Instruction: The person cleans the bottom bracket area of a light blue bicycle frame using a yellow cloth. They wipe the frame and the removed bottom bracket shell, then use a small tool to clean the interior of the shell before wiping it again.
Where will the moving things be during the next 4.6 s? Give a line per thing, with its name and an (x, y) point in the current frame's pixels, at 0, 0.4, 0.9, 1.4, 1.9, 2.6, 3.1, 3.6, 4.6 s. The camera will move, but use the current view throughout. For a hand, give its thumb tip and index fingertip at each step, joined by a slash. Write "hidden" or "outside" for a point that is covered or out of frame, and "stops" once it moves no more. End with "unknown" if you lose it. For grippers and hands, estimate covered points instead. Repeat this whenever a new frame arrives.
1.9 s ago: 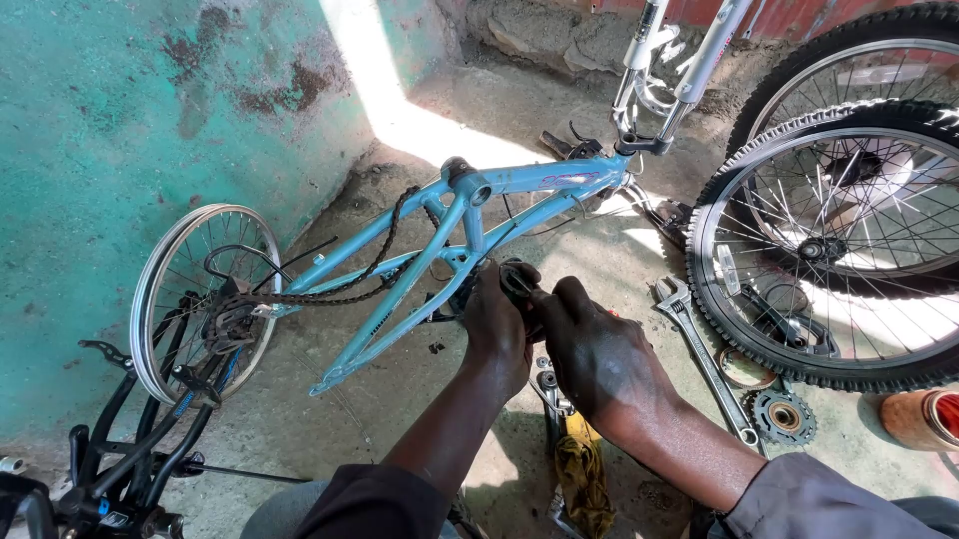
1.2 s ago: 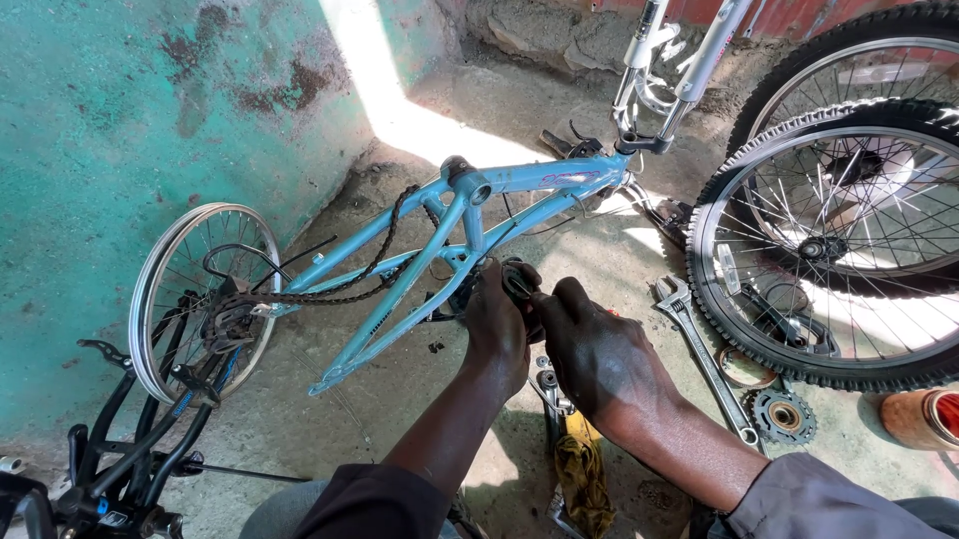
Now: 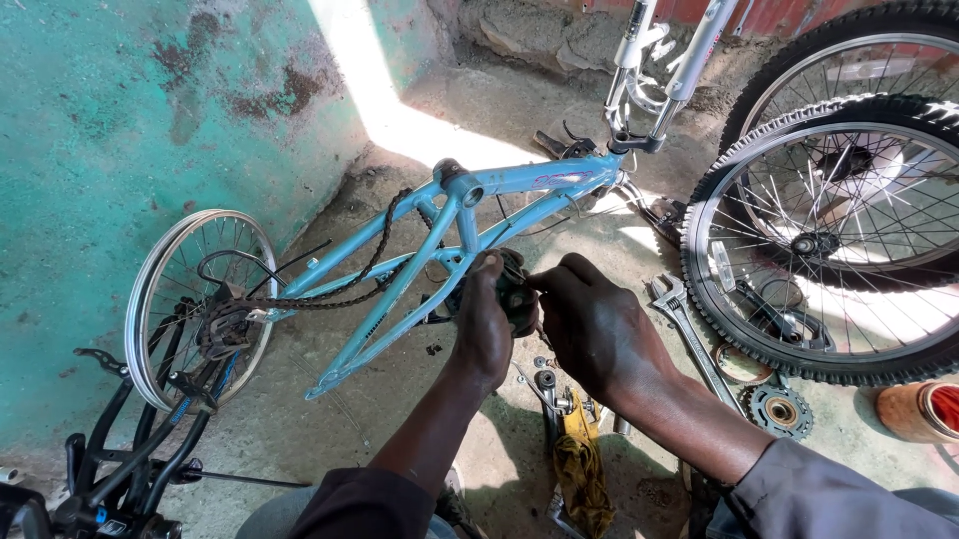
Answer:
small thin screwdriver: (518, 277) (516, 274) (519, 278) (516, 276) (521, 279) (538, 261) (526, 285) stops
left hand: (484, 253)/(521, 264) (468, 251)/(512, 260) (475, 261)/(524, 264) (459, 248)/(510, 274) (479, 236)/(514, 285) (476, 242)/(502, 258) (480, 246)/(506, 258) (485, 248)/(515, 266) (491, 251)/(532, 272)
right hand: (551, 303)/(532, 289) (551, 312)/(534, 292) (552, 314)/(534, 290) (547, 317)/(533, 297) (554, 311)/(538, 303) (558, 284)/(552, 271) (544, 295)/(544, 297) (546, 297)/(554, 304) (546, 295)/(551, 325)

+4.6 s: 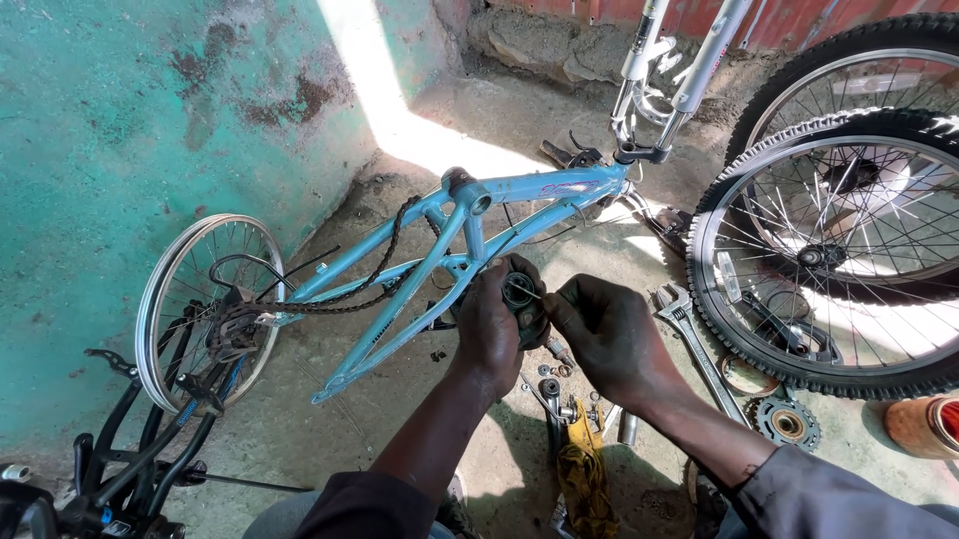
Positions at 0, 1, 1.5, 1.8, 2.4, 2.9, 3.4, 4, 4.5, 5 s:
black cylindrical bottom bracket shell: (518, 289) (507, 291) (489, 277) (491, 278) (496, 280) (503, 288) (510, 293) (510, 292) (495, 278) (515, 291)
small thin screwdriver: (532, 295) (529, 295) (534, 283) (537, 276) (570, 281) (528, 294) (520, 297) (557, 256) (553, 281) (591, 252)
small metal bearing ring: hidden hidden hidden hidden hidden hidden hidden (557, 270) (532, 255) (565, 277)
left hand: (499, 259)/(539, 280) (497, 254)/(523, 279) (477, 247)/(501, 260) (517, 261)/(531, 286) (476, 246)/(519, 267) (476, 246)/(528, 274) (485, 251)/(535, 279) (533, 267)/(554, 272) (511, 260)/(532, 256) (542, 279)/(561, 277)
right hand: (553, 303)/(557, 333) (552, 302)/(564, 337) (538, 306)/(552, 343) (525, 303)/(534, 303) (564, 300)/(556, 296) (549, 295)/(569, 340) (541, 295)/(543, 342) (584, 271)/(571, 316) (571, 290)/(568, 339) (579, 275)/(571, 280)

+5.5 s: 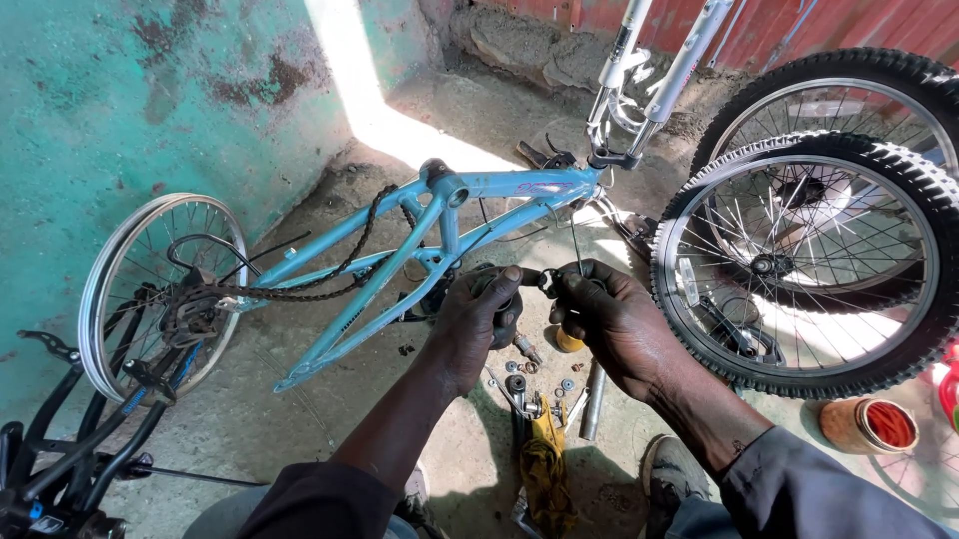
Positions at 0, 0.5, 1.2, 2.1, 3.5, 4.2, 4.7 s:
black cylindrical bottom bracket shell: (489, 289) (481, 299) (480, 305) (527, 328) (514, 314) (535, 331) (540, 345)
small thin screwdriver: (578, 259) (591, 314) (578, 335) hidden hidden (632, 416) (632, 416)
small metal bearing ring: (548, 280) (599, 332) (582, 334) hidden hidden (630, 389) (630, 389)
left hand: (508, 273)/(532, 278) (469, 257)/(513, 283) (462, 266)/(509, 293) (516, 293)/(546, 328) (496, 272)/(524, 299) (533, 287)/(549, 313) (558, 307)/(556, 330)
right hand: (564, 280)/(564, 282) (574, 322)/(579, 329) (631, 277)/(560, 318) (614, 399)/(621, 415) (625, 359)/(618, 392) (558, 326)/(536, 330) (540, 331)/(530, 327)

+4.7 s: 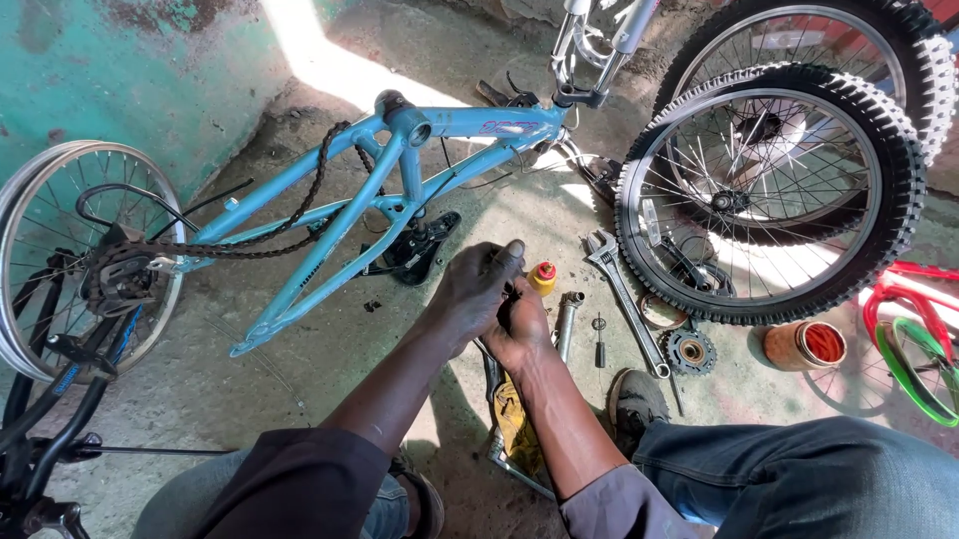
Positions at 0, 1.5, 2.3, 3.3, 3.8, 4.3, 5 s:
black cylindrical bottom bracket shell: (505, 287) (471, 248) hidden hidden (447, 233) (431, 206) hidden
dirty yellow cloth: (514, 424) (523, 414) (469, 294) (495, 266) (560, 258) (599, 179) (486, 248)
left hand: (522, 247)/(520, 271) (445, 206)/(497, 234) (472, 203)/(483, 248) (429, 175)/(418, 233) (493, 231)/(496, 225) (410, 181)/(438, 168) (481, 194)/(495, 199)
right hand: (504, 276)/(493, 272) (527, 390)/(542, 383) (493, 246)/(487, 245) (532, 250)/(506, 247) (579, 195)/(542, 165) (635, 164)/(589, 148) (496, 249)/(512, 250)

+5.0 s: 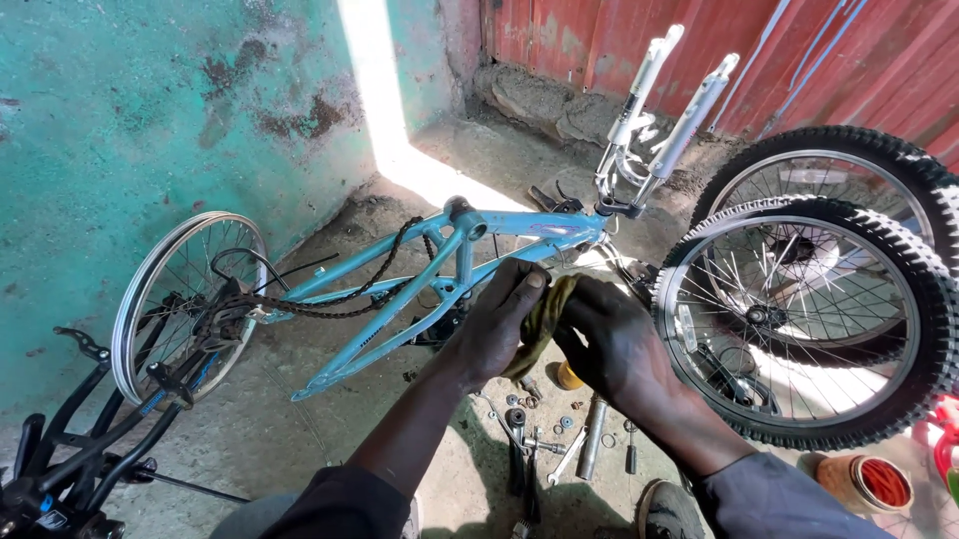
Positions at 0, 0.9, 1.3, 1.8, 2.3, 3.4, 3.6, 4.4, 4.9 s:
black cylindrical bottom bracket shell: hidden (535, 302) (520, 296) (529, 296) (507, 296) (509, 308) hidden hidden hidden
dirty yellow cloth: (541, 322) (547, 361) (582, 329) (570, 348) (583, 339) (553, 353) (506, 351) (504, 352) (538, 327)
left hand: (539, 279)/(549, 285) (537, 315)/(548, 282) (523, 309)/(529, 271) (529, 314)/(527, 278) (505, 306)/(508, 281) (516, 301)/(525, 305) (468, 260)/(485, 274) (484, 289)/(540, 317) (527, 314)/(541, 341)
right hand: (548, 325)/(561, 327) (560, 309)/(542, 313) (586, 290)/(563, 293) (581, 294)/(572, 294) (581, 293)/(578, 315) (534, 319)/(561, 328) (511, 338)/(511, 337) (500, 361)/(483, 334) (532, 340)/(537, 347)

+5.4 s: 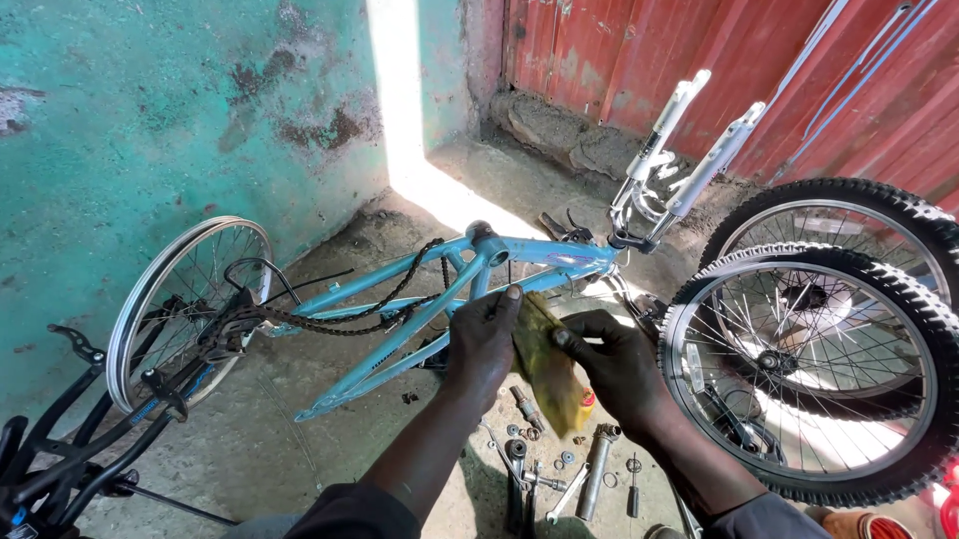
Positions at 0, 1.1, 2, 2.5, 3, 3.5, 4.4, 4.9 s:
black cylindrical bottom bracket shell: hidden hidden (527, 328) hidden hidden hidden (501, 324) hidden
dirty yellow cloth: (547, 359) (622, 348) (542, 363) (561, 315) (552, 379) (529, 368) (566, 358) (531, 249)
left hand: (514, 293)/(523, 330) (583, 334)/(574, 320) (545, 308)/(554, 284) (554, 318)/(555, 306) (544, 316)/(549, 324) (509, 286)/(515, 289) (495, 314)/(476, 331) (473, 307)/(438, 300)
right hand: (551, 335)/(555, 340) (630, 298)/(610, 301) (549, 478)/(523, 453) (597, 318)/(581, 365) (597, 311)/(592, 309) (534, 385)/(541, 391) (614, 263)/(577, 266) (525, 273)/(532, 248)

